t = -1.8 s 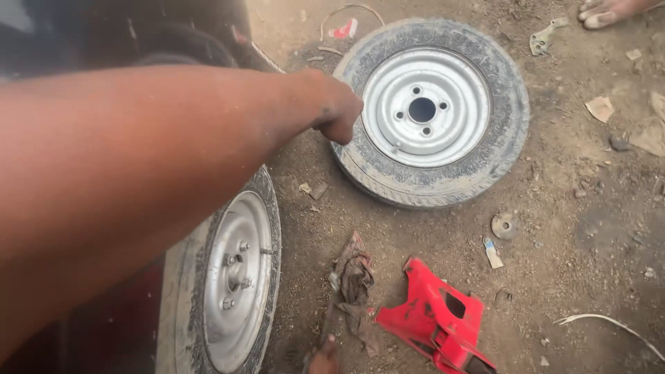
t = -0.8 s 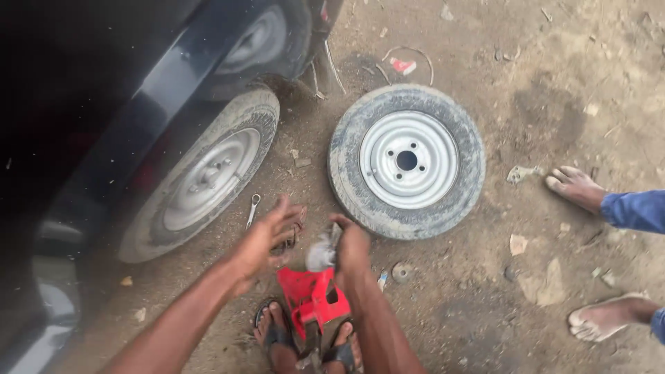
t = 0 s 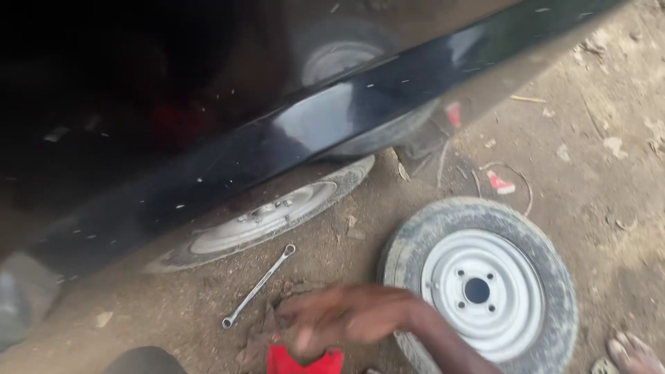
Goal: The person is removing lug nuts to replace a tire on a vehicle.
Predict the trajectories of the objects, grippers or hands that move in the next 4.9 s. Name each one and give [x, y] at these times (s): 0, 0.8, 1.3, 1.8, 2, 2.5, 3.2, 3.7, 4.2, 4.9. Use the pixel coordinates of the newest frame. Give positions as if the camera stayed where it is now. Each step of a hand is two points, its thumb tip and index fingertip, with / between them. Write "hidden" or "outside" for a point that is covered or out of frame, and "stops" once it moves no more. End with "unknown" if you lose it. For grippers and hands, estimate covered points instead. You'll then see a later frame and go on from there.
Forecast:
left hand: [124, 331]/[122, 328] [198, 289]/[190, 278] [229, 280]/[224, 270] [228, 277]/[224, 263] [230, 277]/[226, 262] [242, 289]/[241, 268] [243, 297]/[239, 272] [248, 278]/[230, 256] [281, 267]/[266, 261] [280, 283]/[257, 263]
right hand: [312, 325]/[297, 292] [334, 232]/[336, 214] [265, 291]/[252, 252] [320, 221]/[324, 199] [323, 215]/[325, 194] [336, 214]/[335, 198] [339, 210]/[336, 198] [336, 212]/[332, 196] [329, 209]/[332, 199] [323, 228]/[327, 210]

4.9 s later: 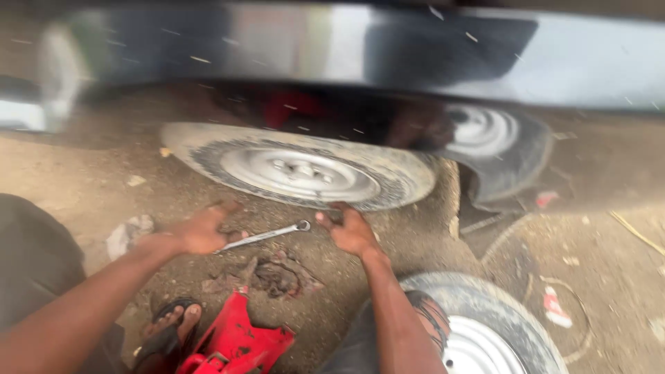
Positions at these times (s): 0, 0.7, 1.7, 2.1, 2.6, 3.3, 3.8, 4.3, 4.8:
red jack stand: [237, 341] [237, 341] [138, 218] [114, 150] [97, 129] [112, 130] [129, 136] [140, 141] [136, 140]
left hand: [246, 236]/[242, 206] [162, 297]/[205, 268] [177, 225]/[183, 201] [163, 153]/[166, 136] [160, 143]/[156, 119] [171, 145]/[171, 133] [183, 156]/[182, 136] [192, 153]/[189, 142] [189, 143]/[180, 136]
right hand: [316, 213]/[333, 202] [297, 189]/[306, 182] [214, 208]/[218, 179] outside outside outside outside outside outside

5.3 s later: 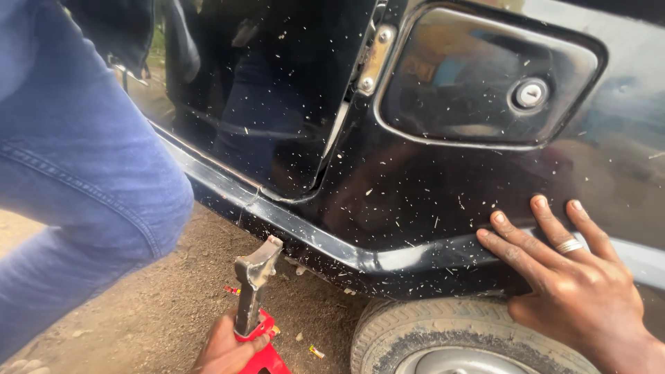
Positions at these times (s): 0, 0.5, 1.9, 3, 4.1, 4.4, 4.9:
red jack stand: [255, 327] [256, 328] [241, 312] [241, 305] [230, 293] stops
left hand: [270, 337]/[260, 319] [269, 335]/[257, 315] [250, 312]/[251, 302] [253, 293]/[253, 286] outside outside outside
right hand: [531, 288]/[486, 230] [538, 285]/[489, 229] [521, 258]/[486, 197] [505, 257]/[469, 204] [590, 324]/[566, 319] outside outside

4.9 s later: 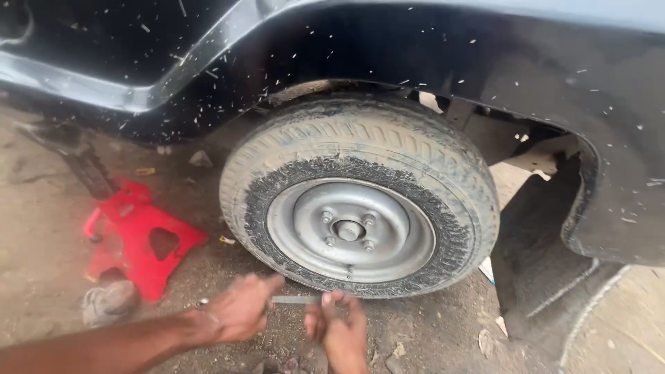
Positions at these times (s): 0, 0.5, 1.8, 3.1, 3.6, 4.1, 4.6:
silver ring spanner: [283, 300] [297, 253] [339, 276] [318, 275] [412, 283] [305, 234] [395, 289]
steel lug nut: [329, 241] [342, 255] [317, 215] stops
steel lug nut: [369, 245] [369, 245] [369, 245] [373, 255] [364, 258] [362, 236] [375, 247]
left hand: [259, 310]/[275, 288] [261, 253]/[263, 243] [344, 269]/[335, 282] [297, 327]/[284, 315] [312, 286]/[302, 280] [258, 275]/[256, 283] [314, 271]/[306, 273]
right hand: [321, 297]/[325, 300] [335, 260]/[322, 261] [345, 306]/[354, 296] [247, 298]/[259, 299] [450, 306]/[461, 311] [235, 251]/[245, 227] [396, 329]/[410, 332]

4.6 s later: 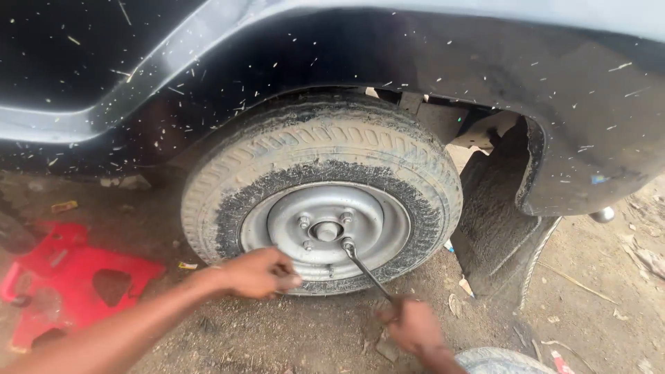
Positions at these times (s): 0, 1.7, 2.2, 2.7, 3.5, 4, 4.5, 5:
silver ring spanner: [374, 280] [227, 220] [380, 205] [294, 257] [349, 243] [350, 272] [359, 249] [271, 234]
steel lug nut: [308, 245] [308, 245] [308, 245] [308, 245] [309, 244] [310, 244] [303, 242] [311, 224]
steel lug nut: [348, 244] [345, 227] stops
steel lug nut: [303, 221] [298, 208] [306, 199] [297, 216] [313, 204] [306, 205] stops
left hand: [299, 286]/[289, 288] [283, 298]/[295, 309] [293, 300]/[286, 304] [321, 320]/[317, 321] [311, 224]/[313, 233] [300, 242]/[310, 250] [294, 242]/[307, 249] [292, 285]/[302, 297]
right hand: [382, 319]/[394, 318] [111, 253]/[109, 209] [413, 217]/[416, 209] [291, 324]/[291, 310] [370, 268]/[381, 262] [367, 292]/[374, 292] [380, 260]/[402, 257] [192, 252]/[163, 250]

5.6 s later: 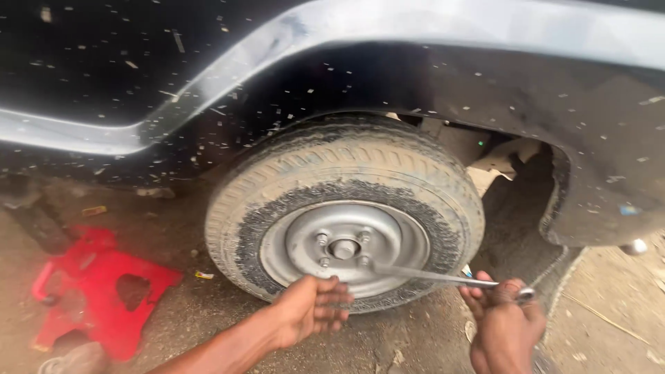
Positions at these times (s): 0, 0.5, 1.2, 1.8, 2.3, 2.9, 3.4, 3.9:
silver ring spanner: [447, 278] [434, 253] [371, 259] [369, 292] [339, 276] [367, 344] outside outside
steel lug nut: [324, 262] [323, 261] [321, 261] [317, 263] [314, 270] [313, 261] [305, 267] [306, 268]
steel lug nut: [364, 262] [364, 262] [364, 262] [364, 262] [364, 262] [364, 262] [346, 272] [346, 274]
left hand: [333, 281]/[346, 294] [319, 263]/[322, 266] [316, 263]/[325, 266] [309, 255]/[323, 263] [313, 268]/[335, 266] [317, 262]/[321, 268] [302, 271]/[315, 275] [308, 274]/[318, 276]
right hand: [508, 278]/[501, 280] [495, 252]/[492, 257] [409, 243]/[408, 228] [414, 307]/[414, 307] [351, 220]/[349, 211] [425, 299]/[407, 315] [351, 268]/[333, 275] [353, 274]/[340, 275]

